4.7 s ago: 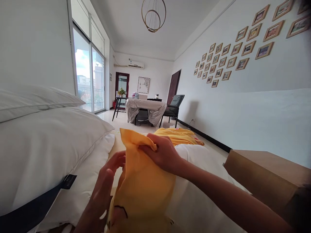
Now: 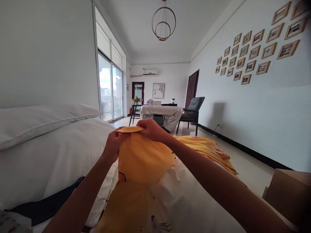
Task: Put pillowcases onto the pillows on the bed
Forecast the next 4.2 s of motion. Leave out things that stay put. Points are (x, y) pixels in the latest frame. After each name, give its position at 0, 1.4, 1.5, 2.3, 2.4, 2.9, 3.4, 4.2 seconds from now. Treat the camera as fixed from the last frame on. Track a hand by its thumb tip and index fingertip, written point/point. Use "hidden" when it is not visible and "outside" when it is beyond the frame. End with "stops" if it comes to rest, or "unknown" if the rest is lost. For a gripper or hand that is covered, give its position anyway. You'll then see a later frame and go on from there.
yellow printed pillowcase: (138, 181) (134, 197) (135, 197) (134, 195) (135, 196) (137, 193) (134, 189) (132, 194)
left hand: (133, 133)/(131, 131) (134, 145)/(133, 146) (134, 146)/(134, 147) (129, 150)/(132, 151) (131, 150)/(133, 152) (135, 150)/(130, 157) (121, 141)/(120, 149) (121, 140)/(122, 141)
right hand: (135, 133)/(138, 134) (136, 151)/(136, 154) (135, 152)/(134, 154) (132, 154)/(134, 158) (131, 155)/(132, 158) (135, 152)/(138, 149) (141, 143)/(144, 145) (128, 151)/(134, 150)

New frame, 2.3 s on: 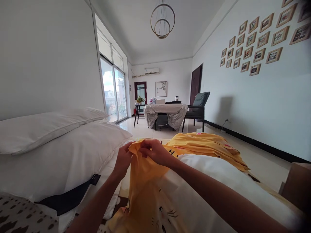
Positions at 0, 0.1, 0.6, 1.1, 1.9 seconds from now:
left hand: (137, 147)/(139, 148) (139, 147)/(140, 149) (143, 146)/(139, 153) (129, 139)/(129, 146) (130, 137)/(131, 139)
right hand: (140, 151)/(142, 154) (140, 152)/(140, 155) (143, 149)/(145, 146) (148, 140)/(150, 142) (137, 147)/(142, 147)

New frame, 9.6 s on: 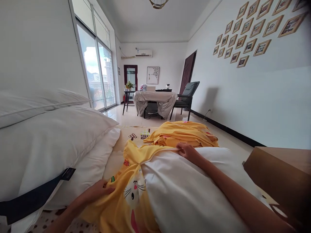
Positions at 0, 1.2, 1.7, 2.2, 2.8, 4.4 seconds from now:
yellow printed pillowcase: (124, 188) (116, 185) (124, 180) (127, 184) (130, 180) (161, 148)
white pillow: (194, 191) (202, 189) (197, 175) (197, 177) (196, 189) (175, 193)
left hand: (117, 187)/(112, 193) (161, 217)/(158, 215) (160, 201)/(156, 204) (170, 193)/(161, 185) (183, 185)/(167, 177) (143, 165)/(148, 160)
right hand: (179, 151)/(177, 152) (187, 231)/(171, 210) (164, 178)/(157, 177) (177, 210)/(174, 213) (174, 162)/(175, 154) (191, 166)/(191, 159)

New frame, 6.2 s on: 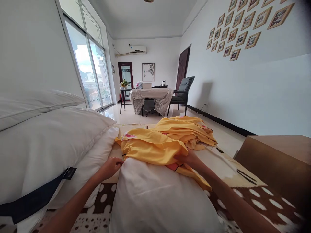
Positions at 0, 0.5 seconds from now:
yellow printed pillowcase: (155, 149) (152, 162)
white pillow: (160, 194) (156, 184)
left hand: (123, 164)/(128, 161) (128, 196)/(121, 202)
right hand: (174, 156)/(173, 149) (160, 213)/(145, 194)

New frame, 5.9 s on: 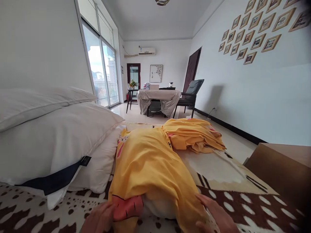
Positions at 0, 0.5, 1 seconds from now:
right hand: (195, 219)/(190, 195) (215, 214)/(205, 214) (221, 216)/(222, 223)

